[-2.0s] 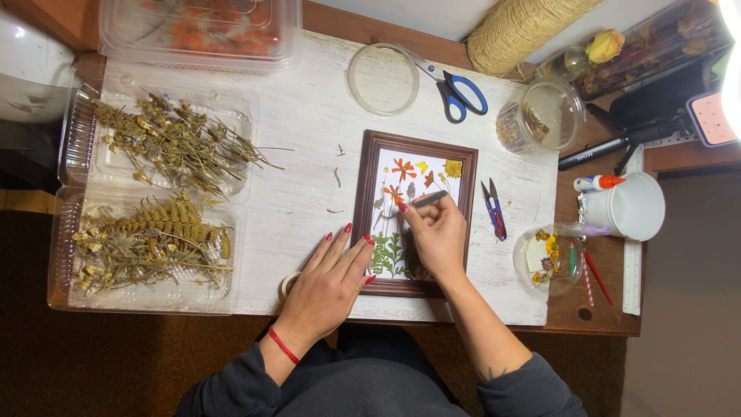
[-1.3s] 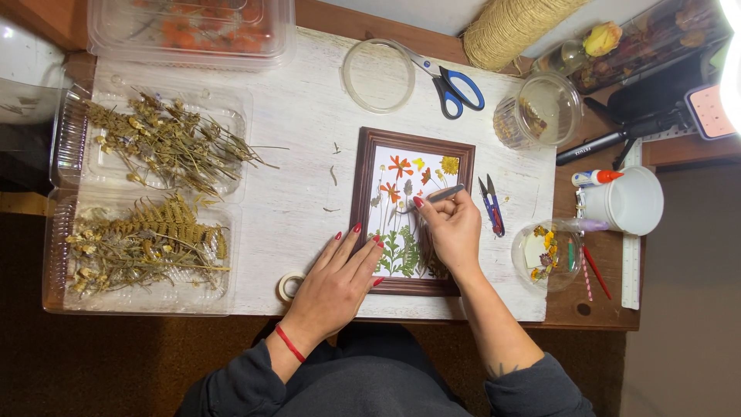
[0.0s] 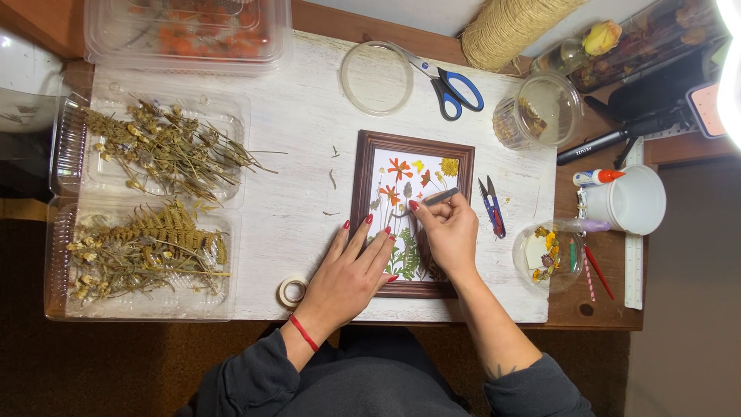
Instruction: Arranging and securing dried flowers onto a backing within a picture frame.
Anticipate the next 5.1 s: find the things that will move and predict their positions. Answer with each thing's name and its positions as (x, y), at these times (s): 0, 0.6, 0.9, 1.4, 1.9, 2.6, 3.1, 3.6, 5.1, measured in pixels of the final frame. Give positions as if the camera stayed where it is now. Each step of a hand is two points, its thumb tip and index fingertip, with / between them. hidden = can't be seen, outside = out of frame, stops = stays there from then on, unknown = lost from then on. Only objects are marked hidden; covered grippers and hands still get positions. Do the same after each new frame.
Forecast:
metal tweezers: (434, 199) (437, 204) (439, 203) (469, 202) (524, 192) (446, 207) (445, 199) (438, 193) (444, 212)
left hand: (392, 277)/(389, 240) (400, 282)/(391, 234) (401, 282)/(392, 233) (392, 285)/(388, 239) (333, 291)/(319, 255) (363, 290)/(352, 254) (384, 303)/(374, 261) (394, 287)/(392, 243) (389, 283)/(386, 244)
right hand: (416, 205)/(425, 205) (417, 208)/(426, 208) (419, 208)/(428, 206) (451, 203)/(461, 204) (521, 186)/(516, 191) (428, 217)/(437, 214) (427, 207)/(435, 206) (422, 204)/(435, 205) (426, 214)/(433, 212)

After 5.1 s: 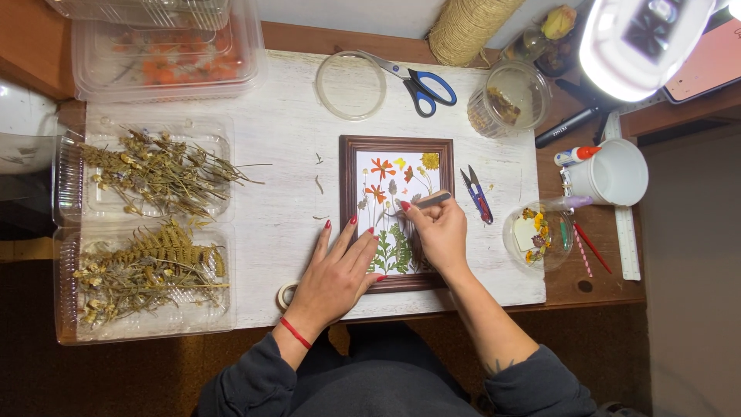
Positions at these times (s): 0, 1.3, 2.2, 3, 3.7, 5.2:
metal tweezers: (426, 203) (427, 201) (444, 192) (500, 201) (400, 157) (463, 176)
small curved dried sprig: (318, 184) (318, 184) (318, 184) (318, 184) (318, 184) (434, 206)
left hand: (380, 277)/(372, 240) (394, 291)/(381, 238) (335, 296)/(316, 256) (323, 244)/(312, 212) (330, 244)/(312, 203) (293, 244)/(310, 219)
right hand: (409, 207)/(416, 205) (410, 205)/(417, 205) (426, 194)/(434, 192) (486, 202)/(491, 202) (390, 171)/(392, 164) (449, 186)/(456, 184)

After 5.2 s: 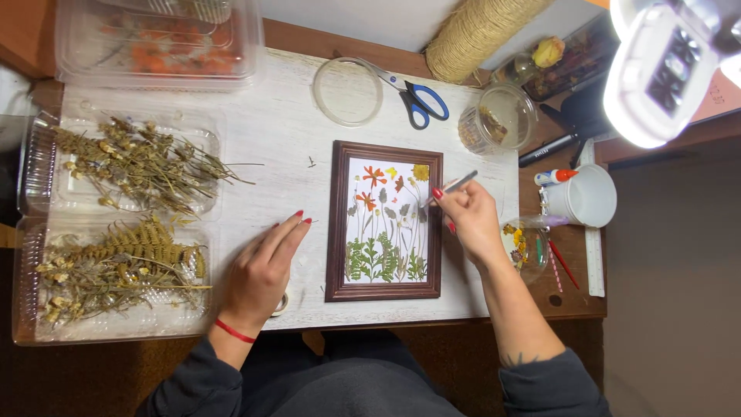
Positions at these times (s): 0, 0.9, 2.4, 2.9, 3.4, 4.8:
metal tweezers: (453, 186) (470, 213) (416, 189) (405, 186) (381, 193) (390, 206)
small curved dried sprig: (421, 213) (430, 235) (386, 219) (378, 218) hidden hidden
left hand: (283, 245)/(304, 221) (364, 295)/(363, 278) (352, 298)/(352, 282) (348, 298)/(348, 282) stops
right hand: (438, 195)/(446, 194) (455, 219)/(461, 218) (402, 200)/(413, 200) (392, 200)/(397, 195) (367, 206)/(374, 201) (374, 214)/(385, 212)

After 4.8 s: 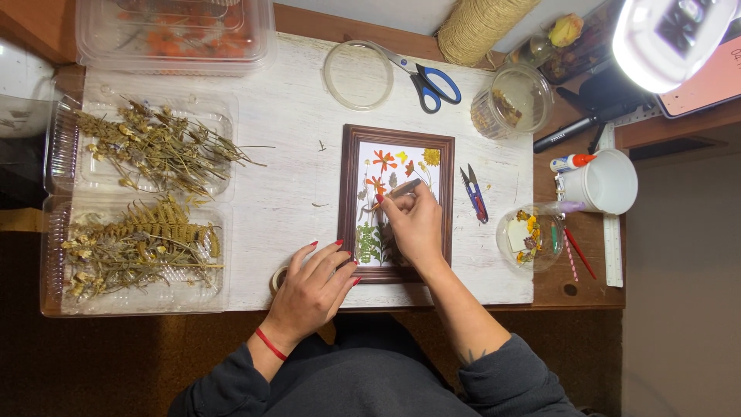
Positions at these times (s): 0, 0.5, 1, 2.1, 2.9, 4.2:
metal tweezers: (399, 191) (399, 192) (409, 186) (474, 208) (444, 203) (448, 206)
small curved dried sprig: hidden hidden hidden (438, 232) (420, 236) (425, 237)
left hand: (353, 281)/(353, 266) (371, 276)/(364, 224) (372, 276)/(364, 221) (408, 298)/(406, 261) (414, 295)/(408, 261) (418, 298)/(412, 255)
right hand: (383, 198)/(395, 197) (383, 199)/(395, 196) (391, 193)/(404, 195) (460, 220)/(470, 205) (438, 216)/(443, 211) (440, 222)/(444, 218)

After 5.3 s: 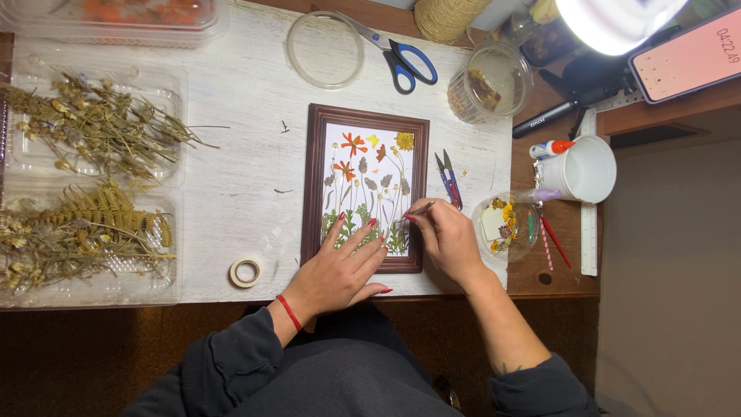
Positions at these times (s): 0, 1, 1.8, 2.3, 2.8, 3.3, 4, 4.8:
metal tweezers: (417, 212) (396, 212) (392, 212) (409, 197) (423, 191) stops
right hand: (415, 215)/(417, 209) (401, 220)/(403, 210) (406, 218)/(399, 210) (409, 207)/(414, 202) (417, 205)/(422, 205) stops

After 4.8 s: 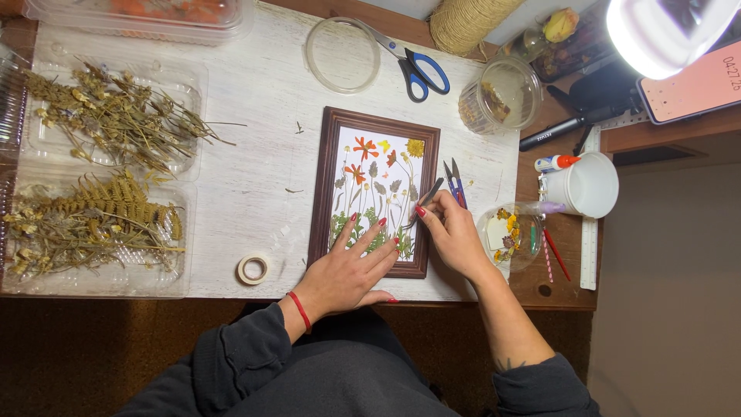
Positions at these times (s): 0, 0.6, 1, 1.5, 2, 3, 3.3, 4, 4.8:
metal tweezers: (428, 197) (427, 196) (427, 197) (456, 196) (425, 234) (425, 221) (422, 223) (453, 220) (409, 174)
left hand: (393, 302)/(393, 252) (394, 302)/(393, 251) (394, 302)/(393, 251) (393, 301)/(393, 251) (393, 301)/(392, 251) (393, 302)/(391, 254) (391, 299)/(388, 255) (391, 293)/(385, 261) (345, 298)/(334, 261)
right hand: (421, 212)/(427, 211) (420, 211)/(428, 211) (420, 211)/(426, 212) (441, 207)/(434, 212) (416, 245)/(407, 230) (419, 230)/(413, 220) (417, 230)/(421, 238) (452, 216)/(443, 224) (397, 188)/(400, 183)

